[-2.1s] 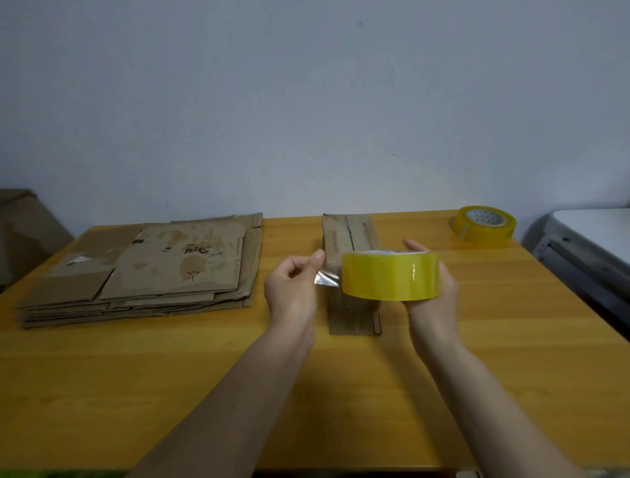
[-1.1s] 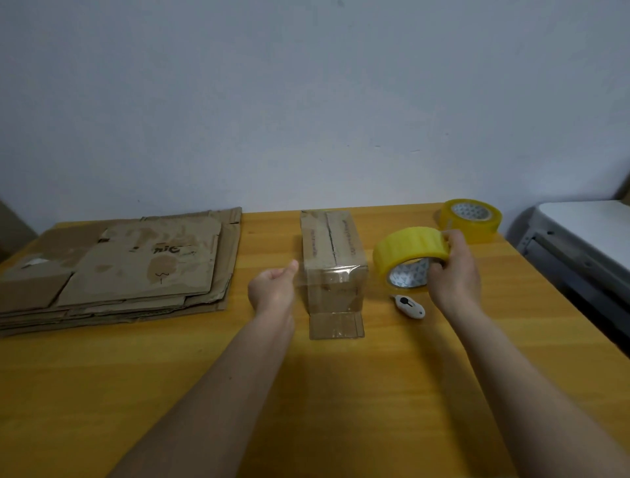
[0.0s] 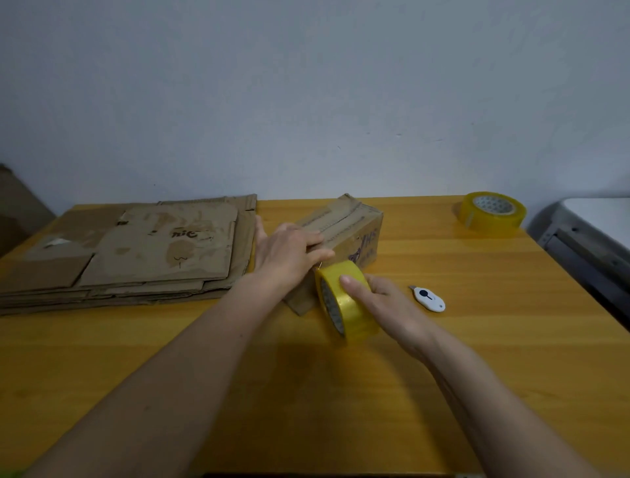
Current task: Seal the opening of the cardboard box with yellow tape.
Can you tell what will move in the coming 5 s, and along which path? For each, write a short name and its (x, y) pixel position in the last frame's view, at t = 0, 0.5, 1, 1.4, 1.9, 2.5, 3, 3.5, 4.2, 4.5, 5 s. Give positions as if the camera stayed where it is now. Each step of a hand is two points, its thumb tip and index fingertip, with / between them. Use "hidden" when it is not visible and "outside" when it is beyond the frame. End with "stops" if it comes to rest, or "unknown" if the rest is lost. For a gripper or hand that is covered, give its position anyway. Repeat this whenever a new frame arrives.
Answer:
yellow tape roll: (345, 300) (348, 315) (350, 312) (354, 319) (356, 319) (355, 321) (356, 322) (356, 322) (336, 310) (285, 298) (282, 268)
small cardboard box: (338, 241) (352, 240) (352, 238) (349, 234) (353, 232) (356, 234) (356, 231) (359, 234) (354, 236) (359, 247) (347, 269)
small white box cutter: (428, 299) (428, 299) (417, 290) (344, 256) (348, 261) (380, 270) (343, 262) (387, 305) stops
left hand: (334, 248)/(325, 237) (335, 257)/(330, 225) (335, 270)/(324, 223) (339, 276)/(292, 247) (339, 278)/(302, 245) (342, 280)/(309, 245) (341, 279)/(314, 247) (342, 281)/(314, 248) (310, 277)/(309, 273) (282, 252)/(280, 252) (280, 215)/(283, 222)
right hand: (339, 275)/(331, 289) (355, 273)/(350, 297) (408, 294)/(413, 277) (346, 261)/(333, 250) (348, 267)/(339, 253) (378, 281)/(378, 271) (343, 265)/(334, 256) (378, 284)/(385, 283) (353, 252)/(334, 228) (378, 241)/(355, 242) (333, 263)/(332, 248)

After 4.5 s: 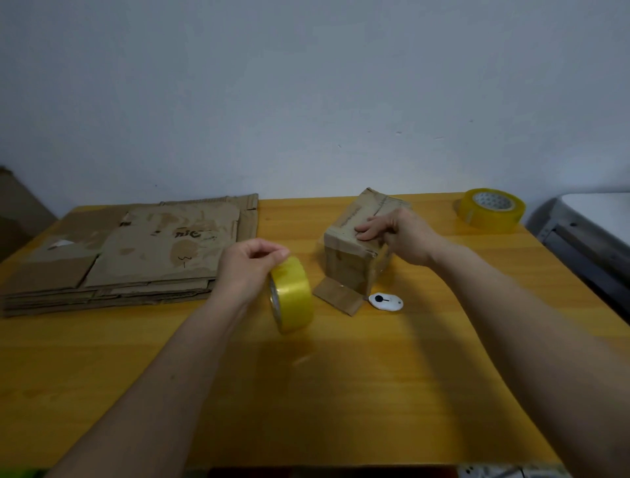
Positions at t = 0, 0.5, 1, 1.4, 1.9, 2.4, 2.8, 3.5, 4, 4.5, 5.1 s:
yellow tape roll: (290, 295) (287, 266) (304, 269) (304, 271) (273, 260) (291, 259) (292, 250) (242, 286) (263, 347) (281, 327) (312, 325)
small cardboard box: (362, 244) (352, 266) (351, 264) (350, 267) (348, 263) (362, 258) (362, 246) (310, 251) (285, 239) (288, 233) (287, 233)
left hand: (287, 250)/(286, 250) (284, 213)/(287, 220) (298, 230)/(301, 227) (295, 243)/(298, 226) (316, 235)/(296, 218) (338, 227)/(315, 222) (330, 230)/(324, 223) (229, 248)/(231, 246) (273, 291)/(263, 227) (295, 278)/(268, 214) (323, 238)/(291, 226)
right hand: (381, 238)/(358, 239) (338, 260)/(336, 246) (341, 281)/(335, 246) (316, 274)/(333, 246) (316, 273)/(331, 259) (359, 235)/(358, 245) (364, 228)/(360, 235) (359, 221)/(398, 204) (315, 263)/(311, 229) (330, 217)/(341, 200) (351, 235)/(354, 238)

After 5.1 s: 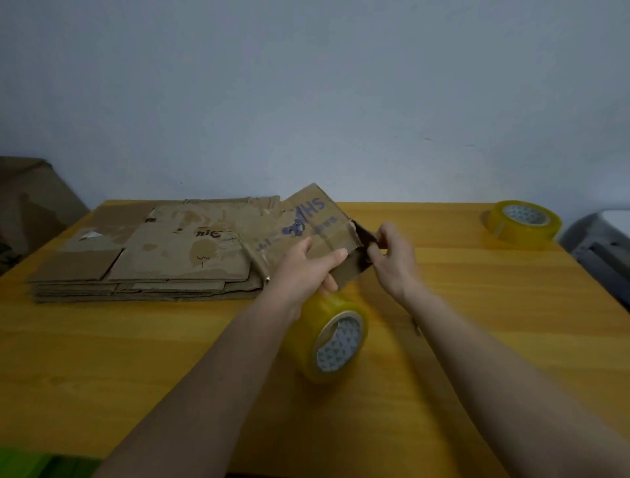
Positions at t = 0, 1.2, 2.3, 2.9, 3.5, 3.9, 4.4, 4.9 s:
yellow tape roll: (327, 335) (273, 350) (333, 329) (385, 236) (427, 277) (421, 253) (411, 263) (397, 269)
small cardboard box: (307, 239) (335, 275) (343, 277) (343, 277) (343, 277) (343, 277) (339, 253) (334, 248)
left hand: (343, 247)/(311, 232) (294, 254)/(291, 233) (335, 281)/(329, 250) (317, 221)/(311, 231) (297, 251)/(292, 261) (302, 226)/(298, 234) (318, 255)/(316, 259) (332, 246)/(337, 229)
right hand: (372, 244)/(375, 247) (340, 276)/(341, 252) (331, 272)/(333, 277) (366, 276)/(371, 251) (452, 292)/(457, 265) (453, 261)/(453, 242) (440, 270)/(441, 255) (424, 274)/(424, 259)

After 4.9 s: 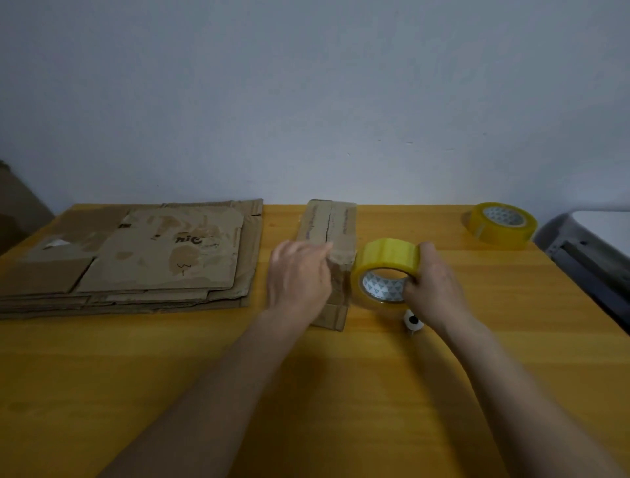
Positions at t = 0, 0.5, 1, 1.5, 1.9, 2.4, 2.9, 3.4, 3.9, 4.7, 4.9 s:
yellow tape roll: (387, 273) (360, 300) (366, 323) (352, 319) (354, 329) (356, 328) (355, 326) (354, 327) (351, 318) (362, 336) (365, 337)
small cardboard box: (328, 256) (342, 241) (365, 244) (364, 243) (363, 239) (363, 237) (362, 236) (374, 235) stops
small white box cutter: (413, 319) (413, 320) (413, 320) (413, 320) (364, 264) (353, 264) (374, 263) (392, 299) stops
left hand: (321, 252)/(326, 233) (347, 254)/(328, 224) (344, 260)/(348, 229) (348, 277)/(299, 219) (352, 288)/(339, 275) (343, 288)/(335, 271) (338, 285)/(324, 270) (345, 284)/(330, 268) (329, 284)/(317, 270) (338, 282)/(334, 274) (357, 302)/(350, 277)
right hand: (414, 277)/(414, 262) (358, 274)/(361, 276) (344, 280)/(350, 283) (412, 325)/(402, 302) (359, 270)/(348, 256) (353, 268)/(344, 257) (376, 271)/(370, 260) (382, 274)/(390, 269) (339, 247)/(328, 220) (354, 277)/(359, 294) (360, 278)/(361, 295)

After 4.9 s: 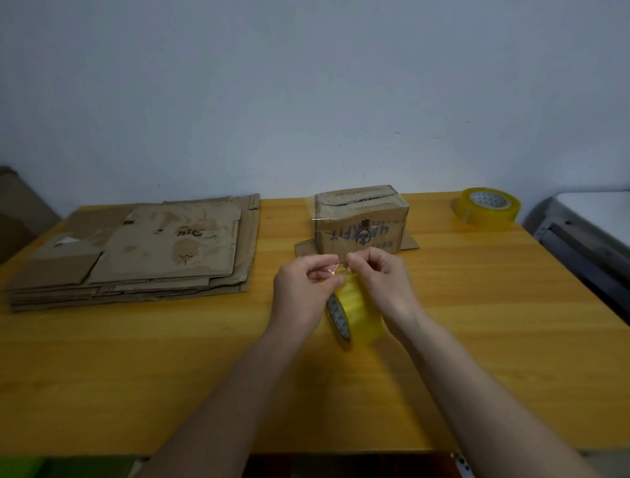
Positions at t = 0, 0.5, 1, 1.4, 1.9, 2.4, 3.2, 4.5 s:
yellow tape roll: (353, 309) (355, 312) (366, 307) (453, 306) (471, 305) stops
small cardboard box: (360, 222) (360, 222) (360, 222) (360, 222) (360, 224) (303, 235) (313, 273) (312, 271)
left hand: (345, 278)/(338, 255) (342, 269)/(341, 273) (356, 262)/(358, 269) (347, 246)/(346, 229) (288, 253)/(286, 233) (292, 209)/(294, 211) (295, 249)/(307, 236) (304, 244)/(299, 257)
right hand: (347, 256)/(348, 271) (368, 255)/(377, 218) (353, 281)/(383, 228) (434, 311)/(445, 266) (341, 239)/(350, 206) (334, 230)/(331, 246) (315, 259)/(307, 243) (308, 283)/(310, 257)

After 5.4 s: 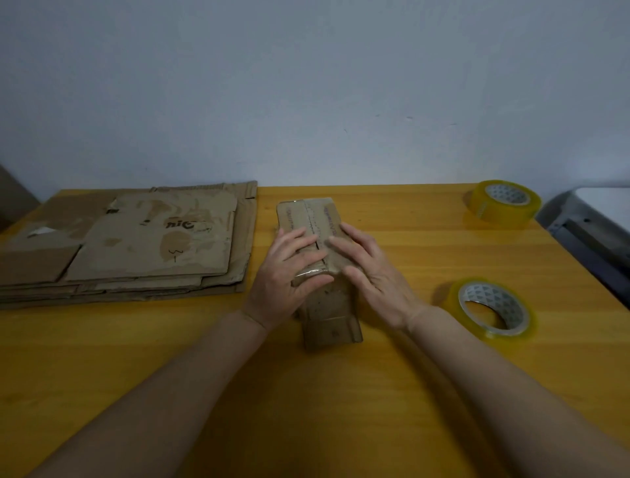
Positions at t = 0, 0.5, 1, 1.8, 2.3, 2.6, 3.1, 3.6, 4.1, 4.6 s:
small cardboard box: (320, 266) (317, 271) (317, 271) (290, 270) (292, 274) (279, 271) (273, 251) (367, 205) (427, 176) (429, 173)
left hand: (329, 275)/(321, 251) (326, 282)/(326, 249) (320, 269)/(324, 253) (275, 247)/(255, 230) (250, 272)/(245, 235) (324, 287)/(294, 238) (219, 238)/(234, 255) (316, 186)/(318, 201) (407, 209)/(389, 189) (397, 186)/(392, 173)
right hand: (343, 265)/(330, 235) (343, 276)/(337, 251) (343, 278)/(335, 259) (301, 285)/(292, 249) (330, 261)/(357, 255) (312, 244)/(319, 225) (312, 275)/(314, 268) (405, 213)/(403, 210) (414, 185)/(409, 194) (461, 183)/(473, 177)

